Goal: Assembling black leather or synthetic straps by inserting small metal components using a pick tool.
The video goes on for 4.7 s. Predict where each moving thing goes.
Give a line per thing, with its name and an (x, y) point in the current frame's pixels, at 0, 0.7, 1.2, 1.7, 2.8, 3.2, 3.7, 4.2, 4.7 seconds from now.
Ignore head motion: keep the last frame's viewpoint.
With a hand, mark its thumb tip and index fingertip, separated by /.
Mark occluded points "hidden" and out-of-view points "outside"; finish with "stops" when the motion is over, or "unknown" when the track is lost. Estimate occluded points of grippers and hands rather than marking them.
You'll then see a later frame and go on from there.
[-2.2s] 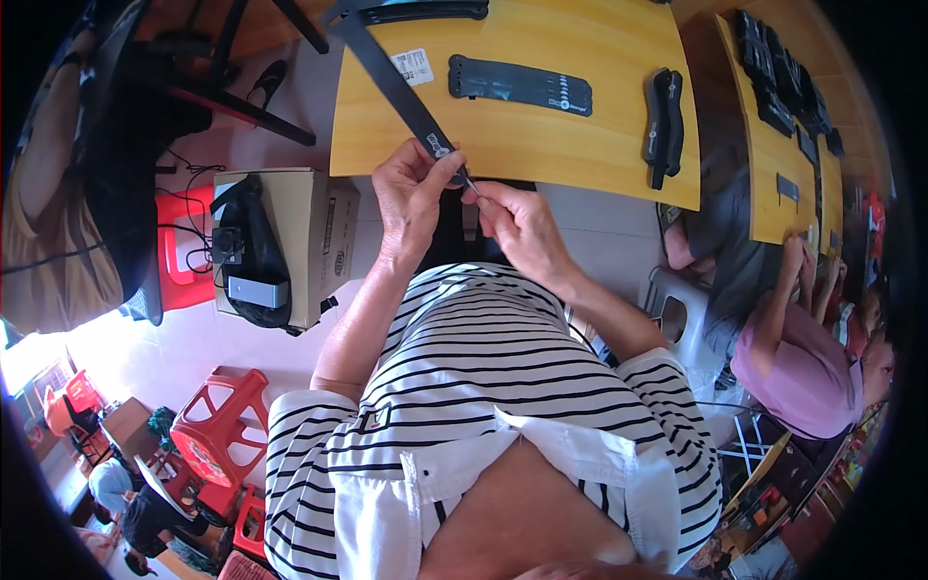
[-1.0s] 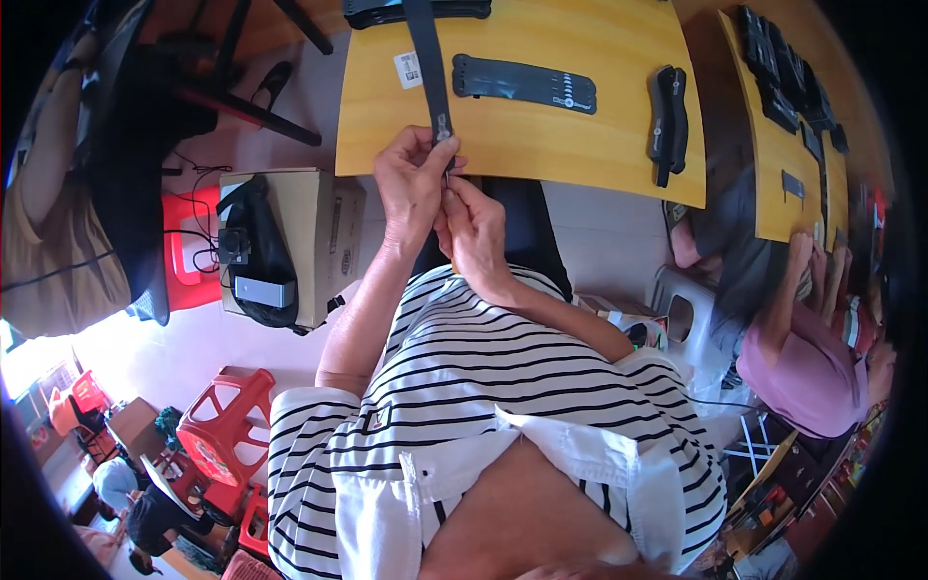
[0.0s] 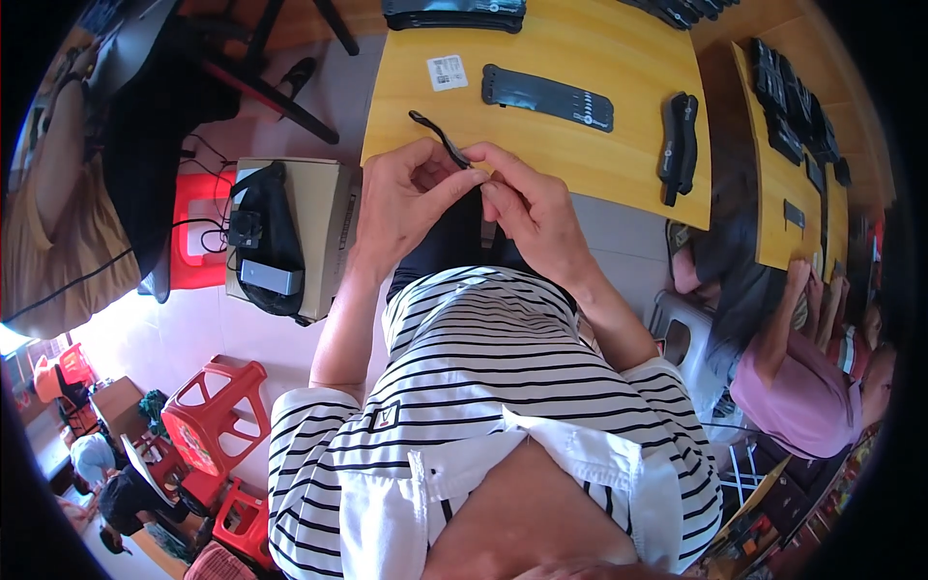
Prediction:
orange-handled pick tool: (490, 183) (492, 191) (527, 224) (513, 209) (550, 190) (685, 133) (720, 154) (761, 183) (634, 191)
black strap with white logo: (447, 144) (441, 152) (462, 164) (493, 252) (522, 223) (496, 98) (372, 65) (404, 94) (404, 94)
black strap with white logo: hidden hidden hidden hidden hidden (646, 88) (759, 91) (711, 94) (530, 163)
left hand: (473, 165)/(456, 176) (467, 177)/(439, 186) (466, 180)/(451, 200) (486, 201)/(468, 236) (517, 141)/(514, 185) (365, 104)/(383, 162) (319, 125)/(347, 138) (366, 155)/(401, 185) (487, 139)/(514, 143)
right hand: (492, 185)/(475, 152) (495, 191)/(464, 167) (504, 193)/(470, 175) (485, 222)/(496, 219) (539, 149)/(540, 180) (715, 93)/(714, 120) (798, 113)/(783, 115) (770, 137)/(769, 119) (611, 205)/(604, 183)

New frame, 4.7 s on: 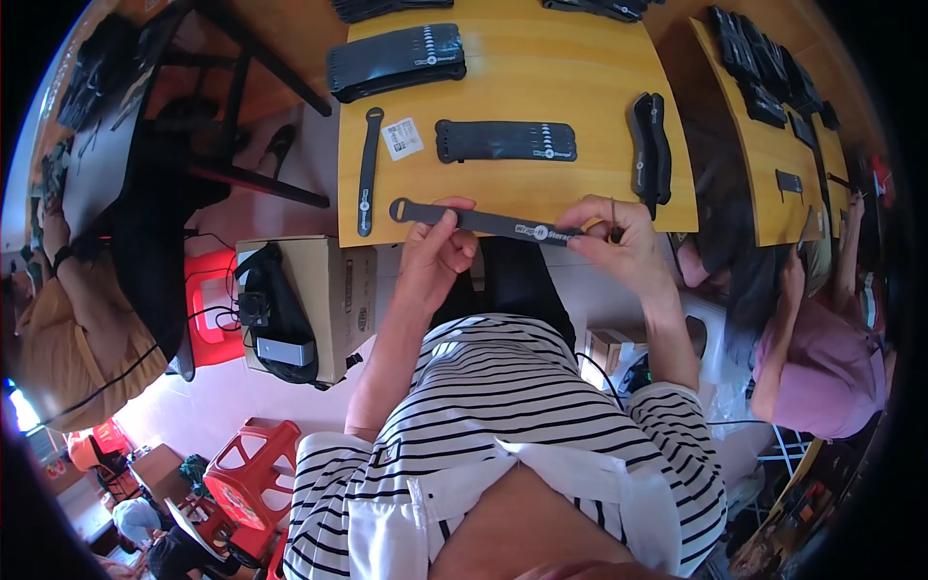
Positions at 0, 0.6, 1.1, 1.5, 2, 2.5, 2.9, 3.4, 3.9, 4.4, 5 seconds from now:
orange-handled pick tool: (597, 228) (607, 204) (601, 188) (601, 177) (600, 175) (598, 175) (597, 173) (598, 171) (594, 169) (592, 165) (606, 166)
black strap with white logo: (489, 223) (508, 176) (510, 157) stops
left hand: (443, 209)/(472, 203) (438, 177)/(438, 173) (443, 157)/(440, 160) (443, 156)/(440, 160) (442, 157)/(439, 158) (444, 156)/(439, 159) (443, 155)/(438, 159) (444, 154)/(439, 159) (443, 153)/(438, 158) (445, 150)/(438, 155) (431, 145)/(424, 142)
right hand: (576, 247)/(565, 227) (573, 181)/(577, 175) (573, 167)/(574, 165) (572, 167)/(574, 163) (571, 165)/(573, 161) (570, 164)/(573, 161) (571, 164)/(574, 161) (570, 162)/(575, 160) (570, 162)/(574, 160) (569, 157)/(574, 156) (586, 148)/(589, 151)

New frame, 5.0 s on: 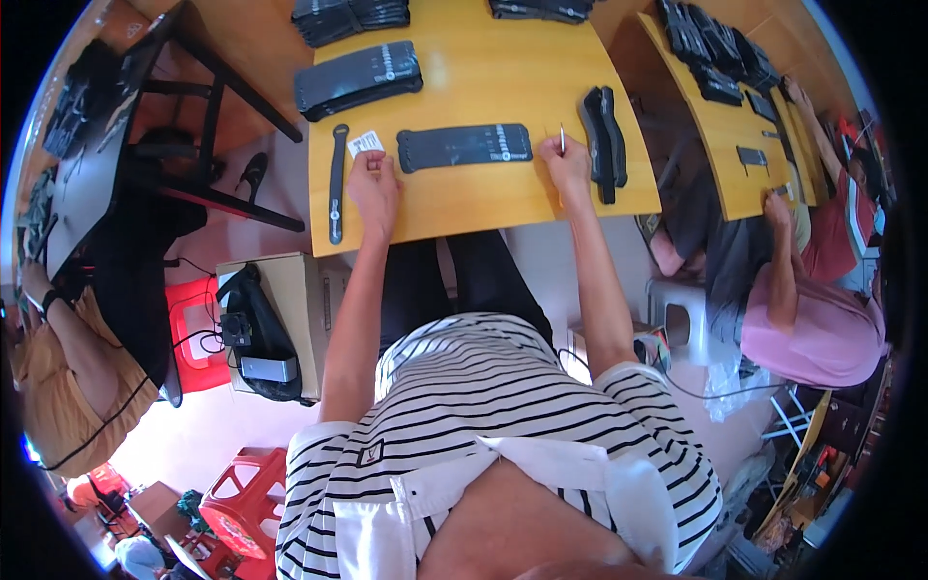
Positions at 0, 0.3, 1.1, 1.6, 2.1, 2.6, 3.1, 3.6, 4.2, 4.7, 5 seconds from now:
orange-handled pick tool: (563, 159) (520, 98) (519, 125) (504, 160) (484, 206) (459, 264) (447, 246) (443, 247) (444, 246) (435, 248) (443, 268)
black strap with white logo: (336, 183) (336, 183) (336, 183) (335, 166) (342, 202) (372, 204) (354, 209) (346, 203) (337, 208) (353, 191) (398, 187)
left hand: (392, 156)/(385, 154) (460, 139)/(431, 104) (454, 143)/(422, 111) (358, 163)/(327, 143) (364, 212)/(359, 209) (395, 215)/(410, 209) (369, 209)/(389, 207) (385, 219)/(396, 207) (393, 232)/(401, 218) (413, 241)/(414, 229) (432, 258)/(432, 247)
right hand: (541, 145)/(544, 147) (514, 100)/(522, 97) (489, 108)/(495, 104) (543, 89)/(542, 80) (465, 215)/(458, 212) (433, 225)/(431, 223) (447, 248)/(429, 225) (447, 255)/(424, 225) (454, 255)/(437, 230) (469, 255)/(442, 241) (471, 264)/(450, 256)

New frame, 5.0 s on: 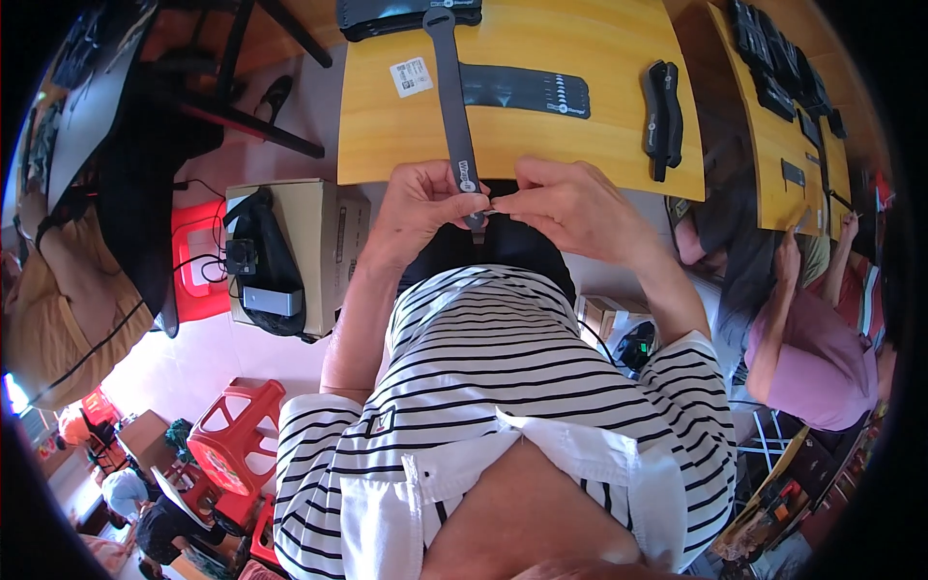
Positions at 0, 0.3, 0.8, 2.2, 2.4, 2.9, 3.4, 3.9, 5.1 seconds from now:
orange-handled pick tool: (493, 212) (496, 219) (477, 187) (460, 161) (465, 170) (479, 198) (492, 206) (503, 212) (518, 171)
black strap with white logo: (454, 116) (474, 121) (419, 102) (393, 75) (407, 71) (398, 128) (394, 140) (438, 154) (496, 177)
left hand: (481, 199)/(481, 188) (491, 206)/(487, 203) (465, 159)/(460, 164) (437, 117)/(439, 126) (432, 114)/(439, 131) (447, 159)/(429, 163) (441, 169)/(412, 174) (441, 169)/(426, 164) (495, 164)/(490, 181)
right hand: (523, 214)/(503, 201) (522, 222)/(506, 214) (483, 199)/(480, 180) (469, 161)/(461, 141) (470, 174)/(446, 143) (459, 175)/(439, 145) (466, 182)/(441, 153) (473, 186)/(447, 163) (515, 164)/(514, 186)

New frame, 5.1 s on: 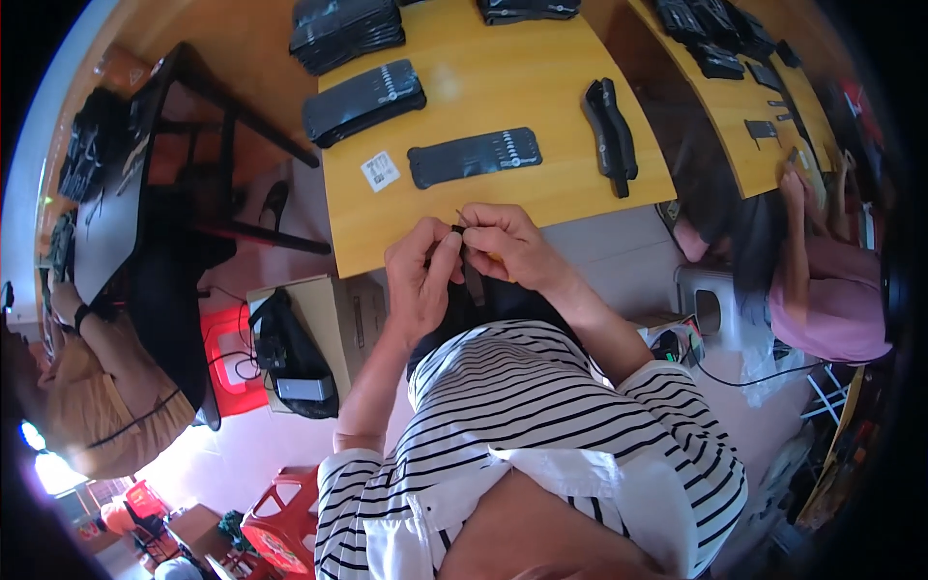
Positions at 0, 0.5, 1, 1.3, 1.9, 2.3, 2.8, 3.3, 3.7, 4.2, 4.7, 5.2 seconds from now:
orange-handled pick tool: (473, 235) (503, 250) (536, 215) (552, 197) (706, 144) (725, 146) (689, 172) (609, 232) (601, 208) (570, 164) stops
black strap with white logo: (460, 244) (497, 277) (496, 267) (441, 169) (253, 219) (309, 185) (367, 185) stops
black strap with white logo: hidden hidden hidden (501, 162) (683, 122) (635, 70) (598, 121) (494, 276) (504, 243) (483, 177) stops
left hand: (453, 234)/(454, 248) (465, 222)/(463, 252) (467, 223)/(476, 249) (390, 175)/(411, 200) (213, 244)/(234, 241) (273, 237)/(287, 229) (361, 255)/(357, 254) (465, 259)/(453, 214) (463, 260)/(464, 263) (422, 184)/(426, 186) (424, 179)/(416, 181) (424, 180)/(415, 182)
right hand: (468, 230)/(473, 248) (479, 226)/(482, 245) (478, 226)/(493, 250) (563, 133)/(569, 162) (732, 107)/(726, 125) (706, 104)/(703, 104) (693, 118)/(685, 97) (570, 250)/(561, 237) (571, 224)/(568, 211) (546, 164)/(548, 169) stops

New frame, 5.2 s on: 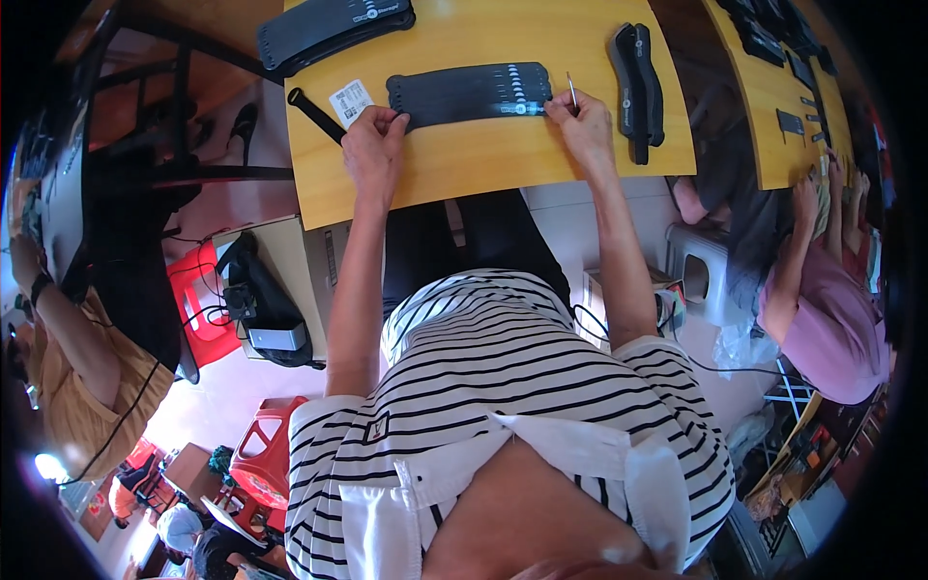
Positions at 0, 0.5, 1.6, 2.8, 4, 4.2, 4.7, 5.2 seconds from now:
orange-handled pick tool: (576, 110) (571, 110) hidden (495, 81) (576, 177) (580, 179) (603, 152) (586, 171)
black strap with white logo: (473, 113) (472, 111) (468, 104) (369, 113) (468, 166) (472, 173) (429, 167) (483, 170)
left hand: (402, 116)/(391, 118) (401, 116)/(390, 118) (403, 114)/(391, 118) (377, 107)/(380, 135) (473, 175)/(462, 170) (473, 182)/(463, 176) (437, 181)/(435, 165) (454, 194)/(454, 179)
right hand: (548, 103)/(553, 109) (550, 102)/(553, 108) (409, 130)/(416, 135) (467, 98)/(481, 95) (533, 178)/(536, 173) (543, 176)/(541, 175) (569, 143)/(568, 147) (550, 161)/(543, 161)

